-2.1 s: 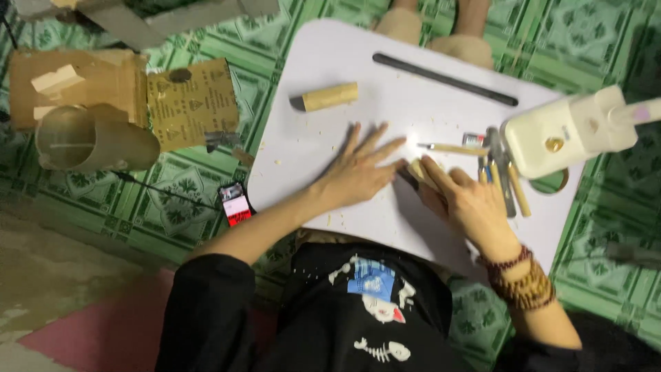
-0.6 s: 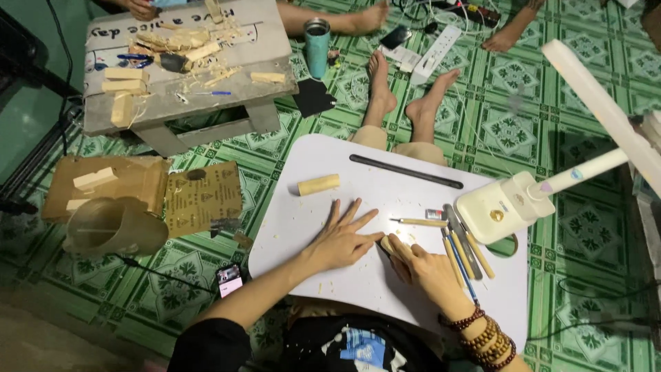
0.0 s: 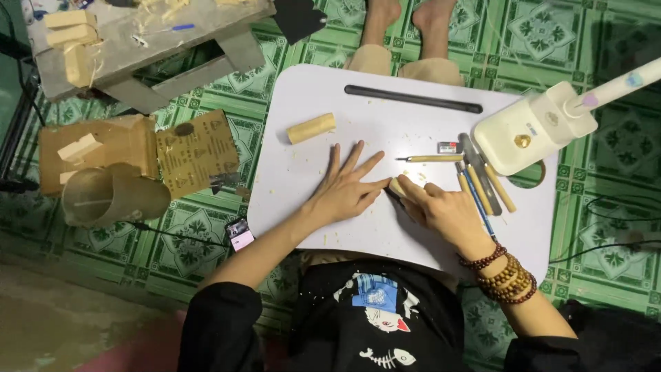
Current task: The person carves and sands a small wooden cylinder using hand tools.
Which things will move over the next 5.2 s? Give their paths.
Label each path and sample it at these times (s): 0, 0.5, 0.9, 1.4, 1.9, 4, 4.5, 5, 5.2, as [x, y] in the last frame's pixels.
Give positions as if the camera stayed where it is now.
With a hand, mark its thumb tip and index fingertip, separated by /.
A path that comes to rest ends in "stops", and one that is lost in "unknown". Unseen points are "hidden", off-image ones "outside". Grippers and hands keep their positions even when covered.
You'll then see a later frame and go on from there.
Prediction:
pale faceted wooden cylinder: [406, 194] [414, 202] [410, 204] [403, 198] [415, 207] [410, 197] [403, 191] [396, 192] [389, 190]
left hand: [376, 194]/[391, 182] [377, 190]/[392, 179] [381, 193]/[394, 178] [380, 193]/[395, 177] [381, 195]/[395, 182] [423, 206]/[414, 179] [413, 200]/[406, 176] [411, 200]/[394, 179] [405, 196]/[388, 179]
right hand: [414, 202]/[403, 180] [421, 208]/[413, 189] [422, 209]/[409, 186] [410, 203]/[401, 181] [425, 211]/[414, 187] unknown

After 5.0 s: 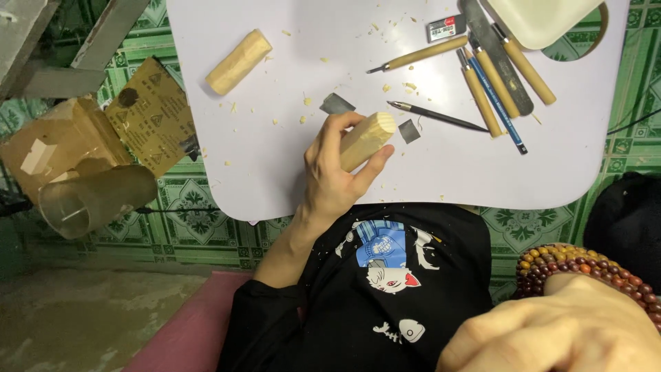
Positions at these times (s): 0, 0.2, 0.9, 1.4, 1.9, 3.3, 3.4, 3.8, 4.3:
pale faceted wooden cylinder: [366, 142] [357, 139] [358, 139] [356, 134] [362, 147] [359, 156] [349, 148] [377, 155] [344, 156]
gray flat sanding file: [497, 57] [497, 57] [499, 65] [513, 81] [398, 134] [378, 100] [371, 107] [382, 91] [383, 97]
left hand: [387, 149]/[360, 123] [379, 145]/[354, 122] [372, 146]/[358, 114] [357, 142]/[360, 112] [365, 149]/[380, 135] [355, 151]/[374, 140] [355, 145]/[376, 140] [374, 150]/[381, 145] [347, 151]/[368, 143]
right hand: outside [543, 221]/[512, 205] [503, 106]/[514, 94] [507, 126]/[519, 77] [409, 177]/[401, 148] [392, 163]/[383, 125] [389, 166]/[381, 128] [396, 160]/[391, 119] [399, 158]/[396, 115]

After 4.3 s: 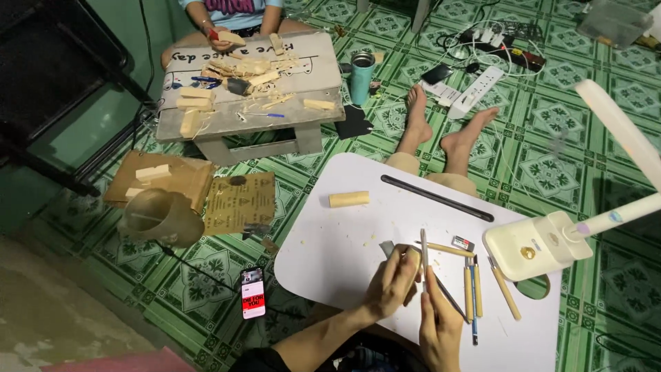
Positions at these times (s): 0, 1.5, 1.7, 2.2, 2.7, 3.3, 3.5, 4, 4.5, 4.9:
pale faceted wooden cylinder: [408, 265] [422, 270] [421, 266] [418, 278] [414, 280] [389, 269] stops
gray flat sanding file: [424, 259] [434, 252] [448, 266] [435, 274] [444, 282] [420, 279] [411, 275] stops
left hand: [415, 260]/[422, 266] [423, 263]/[428, 267] [419, 258]/[427, 257] [415, 262]/[430, 264] [425, 277]/[432, 270] [398, 286]/[399, 257] [397, 281]/[396, 261] stops
right hand: [428, 293]/[434, 267] [441, 287]/[442, 262] [449, 289]/[445, 264] [435, 294]/[439, 268] [446, 299]/[447, 276] [422, 295]/[418, 269] [413, 292]/[407, 265] [408, 300]/[405, 269] [406, 297]/[405, 268] [404, 292]/[405, 263]

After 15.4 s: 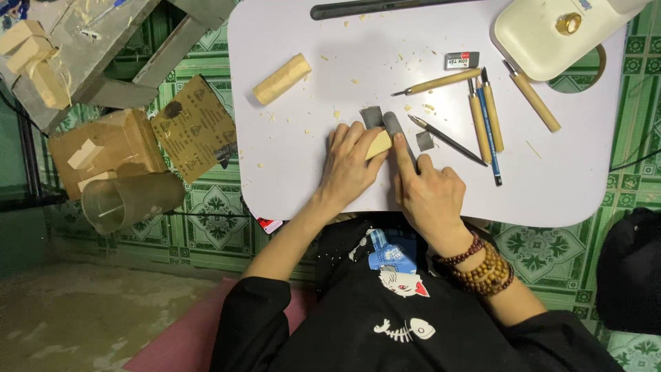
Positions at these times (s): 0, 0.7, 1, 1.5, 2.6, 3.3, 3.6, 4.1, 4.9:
gray flat sanding file: [403, 148] [410, 146] [410, 142] [411, 141] [411, 146] [413, 141] [405, 133] [411, 143] [414, 146]

